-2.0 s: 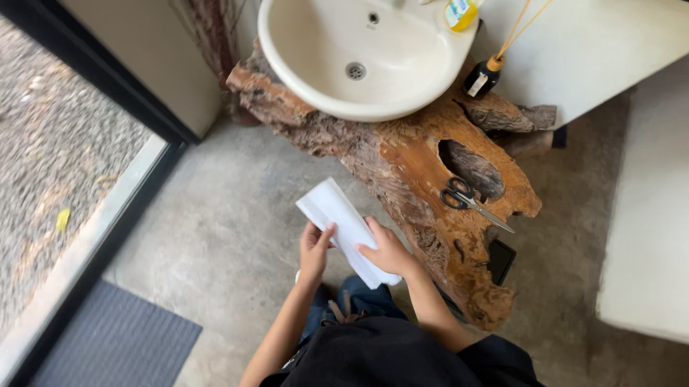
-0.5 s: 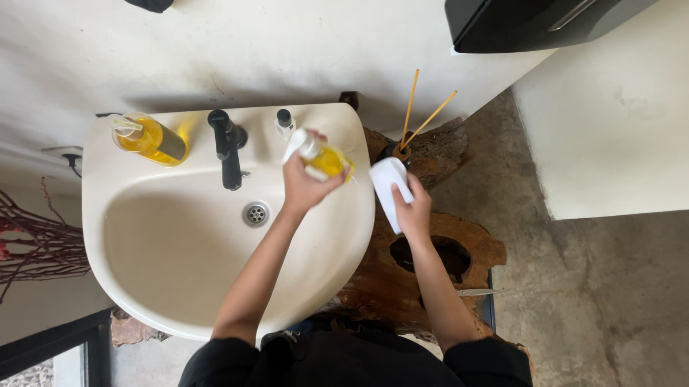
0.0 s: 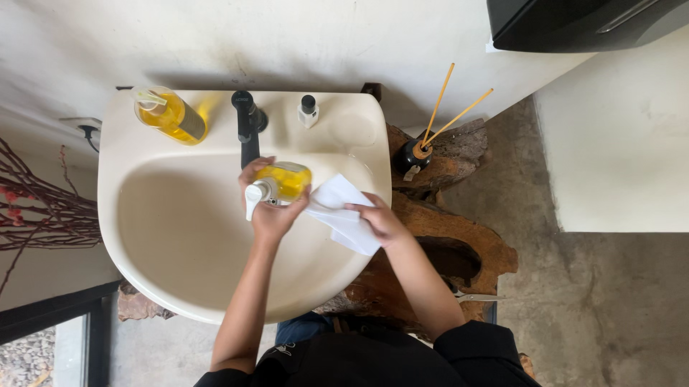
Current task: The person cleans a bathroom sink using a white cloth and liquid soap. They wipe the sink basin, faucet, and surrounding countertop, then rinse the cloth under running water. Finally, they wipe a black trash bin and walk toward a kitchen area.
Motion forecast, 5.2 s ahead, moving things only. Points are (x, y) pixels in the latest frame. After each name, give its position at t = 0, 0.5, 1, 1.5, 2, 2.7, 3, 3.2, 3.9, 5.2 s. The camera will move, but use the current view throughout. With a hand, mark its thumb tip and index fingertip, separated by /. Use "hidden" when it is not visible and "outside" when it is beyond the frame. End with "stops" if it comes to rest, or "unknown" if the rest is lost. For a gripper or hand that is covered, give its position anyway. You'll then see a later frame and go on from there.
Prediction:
white paper towel: (342, 213) (375, 129) (373, 101) (358, 182) (359, 107) (346, 213) (363, 210) (366, 199) (386, 171) (362, 149)
yellow soap bottle with white pump and blue label: (280, 183) (283, 243) (409, 289) (399, 266) (393, 261) stops
small clear bottle with black cap: (308, 111) (308, 111) (308, 111) (308, 111) (308, 111) (308, 111) (308, 111) (308, 111) (308, 111) (304, 135)
left hand: (307, 187)/(264, 163) (310, 248)/(268, 221) (421, 304)/(413, 259) (409, 271)/(397, 240) (396, 304)/(375, 271) (323, 212)/(318, 192) (350, 222)/(354, 210) (367, 231)/(371, 211) (310, 209)/(317, 206) (316, 139)/(304, 124)
right hand: (347, 207)/(339, 197) (382, 149)/(367, 129) (385, 115)/(373, 98) (363, 181)/(345, 174) (360, 124)/(346, 112) (347, 208)/(340, 197) (366, 198)/(360, 185) (370, 196)/(364, 170) (406, 177)/(384, 172) (369, 162)/(354, 154)

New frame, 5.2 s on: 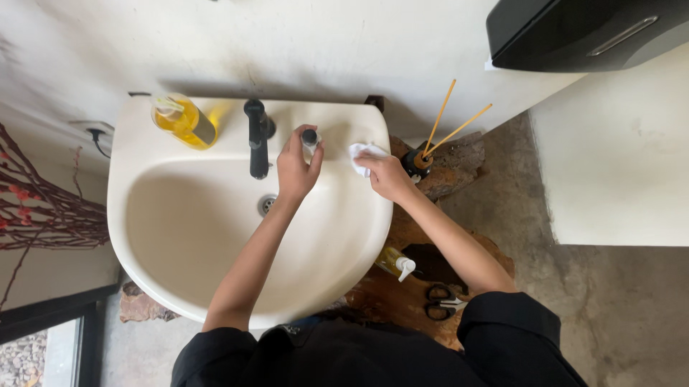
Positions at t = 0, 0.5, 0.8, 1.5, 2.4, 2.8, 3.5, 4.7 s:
white paper towel: (364, 157) (336, 209) (334, 201) (296, 192) (353, 118) (294, 145) (297, 109) (312, 156)
small clear bottle with black cap: (310, 142) (314, 198) (273, 206) (209, 239) (207, 233) (243, 214) (220, 216) (209, 220)
left hand: (321, 145)/(310, 131) (326, 200)/(312, 184) (291, 206)/(273, 191) (232, 239)/(224, 224) (229, 233)/(220, 219) (262, 218)/(253, 201) (241, 218)/(233, 202) (228, 222)/(221, 207)
right hand: (371, 170)/(356, 162) (327, 196)/(321, 196) (339, 193)/(330, 190) (307, 195)/(287, 180) (352, 132)/(343, 112) (299, 156)/(286, 149) (292, 125)/(283, 118) (323, 179)/(308, 154)

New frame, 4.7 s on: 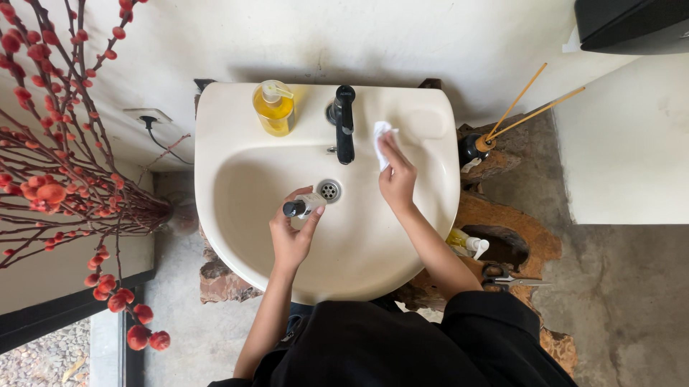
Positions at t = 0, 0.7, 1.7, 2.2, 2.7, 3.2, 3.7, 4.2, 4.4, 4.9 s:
white paper towel: (383, 142) (398, 124) (415, 179) (460, 123) (379, 170) (504, 184) (470, 128) (430, 166) (415, 189) (401, 109)
yellow soap bottle with white pump and blue label: (463, 242) (463, 242) (463, 242) (463, 242) (463, 242) (470, 248) (480, 243) (446, 138) (446, 128) (420, 178)
small clear bottle with black cap: (304, 205) (295, 208) (390, 116) (383, 111) stops
left hand: (320, 207)/(311, 193) (313, 208)/(304, 198) (405, 124)/(388, 105) (414, 188)/(372, 130) (410, 267)/(415, 237) (454, 257)/(476, 240) (468, 262)/(484, 237) (435, 158)/(428, 129) (439, 149)/(430, 121) (416, 195)/(415, 167)
right hand: (392, 164)/(381, 140) (397, 148)/(394, 126) (420, 191)/(418, 172) (461, 142)/(463, 122) (397, 175)/(377, 169) (510, 187)/(502, 170) (478, 138)/(470, 122) (434, 168)/(414, 159) (427, 193)/(406, 186) (408, 120)/(390, 111)

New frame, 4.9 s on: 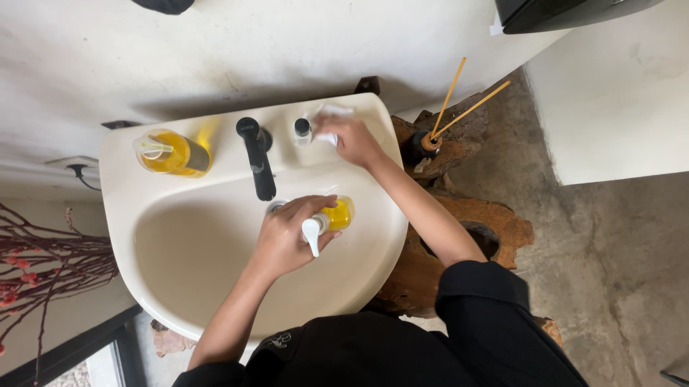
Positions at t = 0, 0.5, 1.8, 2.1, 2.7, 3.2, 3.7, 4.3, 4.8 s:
white paper towel: (329, 121) (389, 140) (374, 184) (395, 140) (359, 193) (356, 194) (391, 189) (395, 182) (407, 157)
yellow soap bottle with white pump and blue label: (331, 218) (342, 166) (383, 115) (385, 115) (377, 122) stops
small clear bottle with black cap: (303, 131) hidden hidden hidden hidden (291, 225) (325, 237) hidden hidden
left hand: (338, 231)/(329, 203) (352, 176)/(338, 147) (387, 129)/(385, 97) (388, 128)/(388, 96) (379, 150)/(362, 102) (303, 237)/(280, 222) (336, 230)/(324, 223) (316, 150)/(318, 146) (314, 129)/(312, 123)
right hand: (339, 131)/(317, 126) (401, 150)/(386, 139) (391, 191)/(373, 186) (396, 155)/(386, 148) (362, 192)/(351, 190) (363, 189)/(357, 193) (400, 189)/(391, 188) (405, 182)/(394, 180) (415, 151)/(411, 143)

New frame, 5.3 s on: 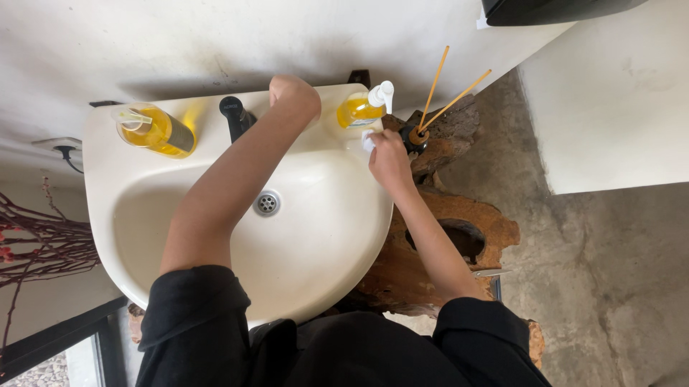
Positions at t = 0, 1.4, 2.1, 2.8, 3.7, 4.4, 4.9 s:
white paper towel: (368, 141) (377, 186) (264, 251) (259, 251) (258, 246) (196, 170) (198, 97)
round yellow soap bottle with dark label: (155, 130) (155, 130) (155, 130) (155, 130) (192, 229) (169, 267) (170, 274)
left hand: (301, 116)/(297, 112) (363, 168)/(357, 117) (247, 254)/(241, 245) (189, 166)/(106, 131) (219, 238)/(201, 218) (195, 273)/(170, 247) (197, 279)/(173, 252)
right hand: (378, 148)/(366, 140) (384, 191)/(373, 188) (270, 239)/(268, 232) (267, 250)/(262, 234) (263, 235)/(258, 225) (215, 183)/(199, 176) (201, 113)/(190, 104)

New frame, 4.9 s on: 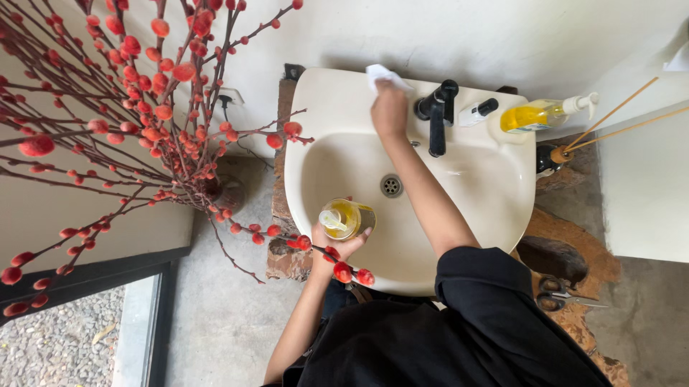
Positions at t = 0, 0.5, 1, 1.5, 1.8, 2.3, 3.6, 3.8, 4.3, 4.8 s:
white paper towel: (384, 77) (391, 77) (314, 160) (303, 96) (323, 140) (325, 92) (379, 72) (342, 102) (358, 107) (361, 96)
round yellow soap bottle with dark label: (346, 219) (344, 218) (341, 225) (346, 240) (337, 239) (340, 240) (342, 240) (341, 240) (339, 238) (346, 233)
left hand: (367, 229)/(348, 202) (365, 230)/(345, 202) (363, 236)/(341, 209) (368, 246)/(343, 222) (362, 243)/(333, 217) (364, 245)/(336, 221) (365, 248)/(341, 220) (365, 246)/(340, 218) (363, 248)/(341, 219) (368, 245)/(350, 217)
right hand: (381, 92)/(373, 82) (392, 98)/(384, 83) (333, 168)/(315, 172) (311, 111)/(294, 107) (351, 152)/(331, 146) (324, 106)/(315, 101) (380, 89)/(369, 74) (350, 120)/(331, 109) (369, 102)/(366, 95) (372, 109)/(365, 99)

